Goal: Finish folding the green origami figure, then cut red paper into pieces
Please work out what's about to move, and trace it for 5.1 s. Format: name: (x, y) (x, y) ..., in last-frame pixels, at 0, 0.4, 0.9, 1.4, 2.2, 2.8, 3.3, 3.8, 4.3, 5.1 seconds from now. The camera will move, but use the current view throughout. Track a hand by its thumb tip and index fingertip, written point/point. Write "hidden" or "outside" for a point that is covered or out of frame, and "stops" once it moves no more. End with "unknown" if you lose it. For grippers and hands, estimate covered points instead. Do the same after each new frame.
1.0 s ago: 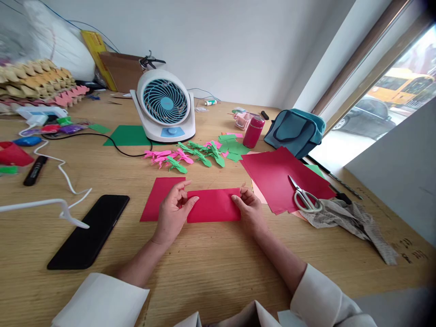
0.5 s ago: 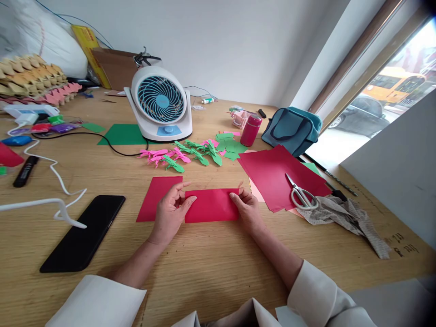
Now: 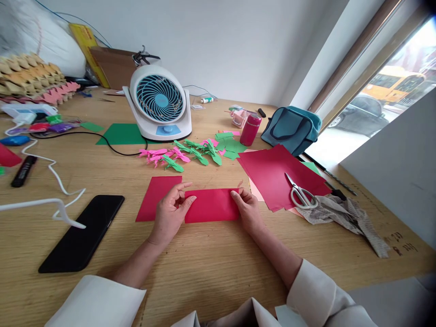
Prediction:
small folded red paper sheet: (212, 205) (212, 205) (213, 207) (212, 207) (211, 210) (210, 211) (212, 212) (213, 221) (212, 221) (216, 219)
left hand: (194, 197)/(191, 184) (194, 197)/(192, 186) (197, 198)/(195, 192) (195, 197)/(189, 204) (194, 197)/(189, 205) (195, 198)/(190, 204) (196, 199)/(190, 205) (196, 209)/(193, 212) (194, 210)/(194, 211) (225, 233)/(216, 221)
right hand: (232, 192)/(236, 200) (233, 192)/(237, 202) (232, 192)/(236, 201) (231, 192)/(236, 202) (227, 196)/(227, 200) (227, 195)/(227, 201) (227, 196)/(234, 204) (227, 206)/(231, 210) (226, 208)/(228, 205) (227, 207)/(223, 210)

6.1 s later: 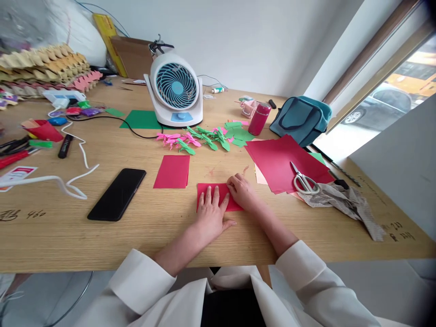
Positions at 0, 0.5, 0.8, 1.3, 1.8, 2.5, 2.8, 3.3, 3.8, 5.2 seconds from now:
left hand: (235, 222)/(228, 195) (235, 226)/(228, 196) (237, 228)/(228, 196) (237, 226)/(227, 195) (234, 215)/(225, 195) (236, 226)/(224, 193) (236, 225)/(228, 195) (234, 224)/(233, 198) (235, 232)/(241, 206) (207, 240)/(202, 211)
right hand: (231, 186)/(228, 187) (230, 194)/(227, 195) (230, 197)/(225, 194) (231, 200)/(225, 191) (230, 197)/(225, 188) (231, 195)/(225, 186) (233, 189)/(226, 183) stops

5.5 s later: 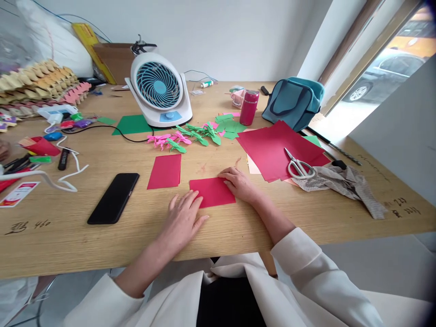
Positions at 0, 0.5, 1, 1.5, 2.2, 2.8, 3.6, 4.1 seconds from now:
small folded red paper sheet: (212, 192) (215, 188) (211, 188) (213, 183) (203, 177) (206, 170) (207, 165) (203, 172)
left hand: (205, 214)/(203, 200) (211, 199)/(215, 198) (206, 177)/(208, 182) (197, 169)/(194, 176) (191, 165)/(190, 168) (193, 168)/(190, 168) (186, 174)/(196, 171) (196, 172)/(193, 174)
right hand: (227, 180)/(217, 178) (227, 175)/(221, 173) (218, 176)/(217, 177) (224, 169)/(227, 175) (224, 165)/(233, 177) (229, 162)/(236, 177) (219, 171)/(219, 171) (216, 173)/(214, 172)

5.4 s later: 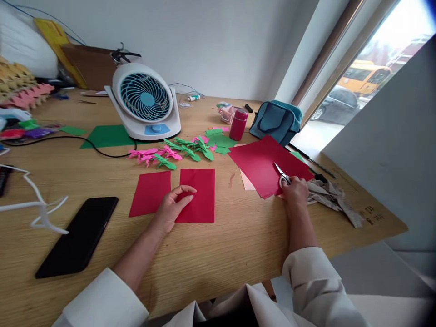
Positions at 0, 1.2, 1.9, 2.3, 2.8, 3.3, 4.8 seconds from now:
small folded red paper sheet: (196, 194) (171, 180) (175, 179) (176, 178) (174, 176) (176, 178) (178, 178)
white-handled scissors: (283, 177) (214, 214) (215, 209) stops
left hand: (195, 196)/(193, 193) (169, 183)/(165, 178) (177, 185)/(173, 178) (175, 187)/(173, 182) (175, 185)/(174, 178) (179, 186)/(177, 181) (182, 188)/(179, 183)
right hand: (285, 181)/(289, 180) (221, 214)/(208, 235) (221, 207)/(208, 226) (223, 204)/(208, 223) stops

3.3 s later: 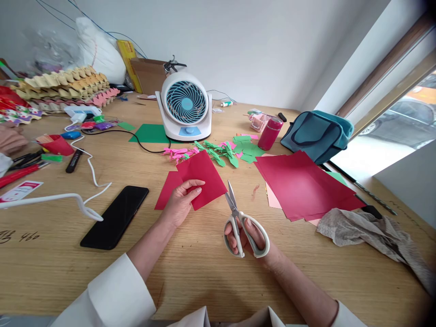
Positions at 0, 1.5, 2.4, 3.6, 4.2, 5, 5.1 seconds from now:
small folded red paper sheet: (202, 180) (203, 180) (209, 185) (214, 189) (211, 192) (215, 196) (215, 196)
left hand: (204, 189)/(202, 183) (206, 192)/(204, 186) (211, 196)/(209, 190) (215, 200)/(214, 195) (204, 190)/(202, 185) (209, 194)/(207, 190) (209, 194)/(207, 190)

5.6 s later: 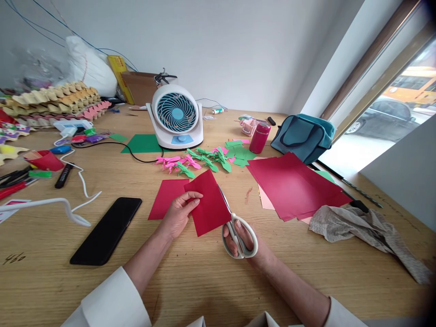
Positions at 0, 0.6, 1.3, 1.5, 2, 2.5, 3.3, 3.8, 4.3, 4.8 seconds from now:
small folded red paper sheet: (208, 203) (208, 203) (210, 205) (211, 207) (212, 207) (213, 207) (208, 202) (213, 210) (219, 216) (219, 216)
white-handled scissors: (233, 221) (232, 222) (235, 218) (235, 216) (237, 215) (236, 216) (234, 221) (235, 217) (241, 213) (240, 213)
left hand: (202, 201)/(200, 196) (203, 201)/(201, 197) (206, 204)/(205, 199) (207, 205)/(207, 201) (208, 206)/(208, 201) (208, 206)/(207, 201) (204, 202)/(201, 196) (206, 205)/(205, 202) (212, 211)/(212, 209) (213, 211)/(213, 209)
right hand: (235, 220)/(224, 236) (235, 220)/(220, 236) (240, 215)/(223, 232) (241, 214)/(226, 232) (243, 213)/(229, 231) (241, 214)/(230, 233) (239, 218)/(222, 237) (240, 212)/(227, 238) (243, 210)/(231, 235) (243, 210)/(238, 240)

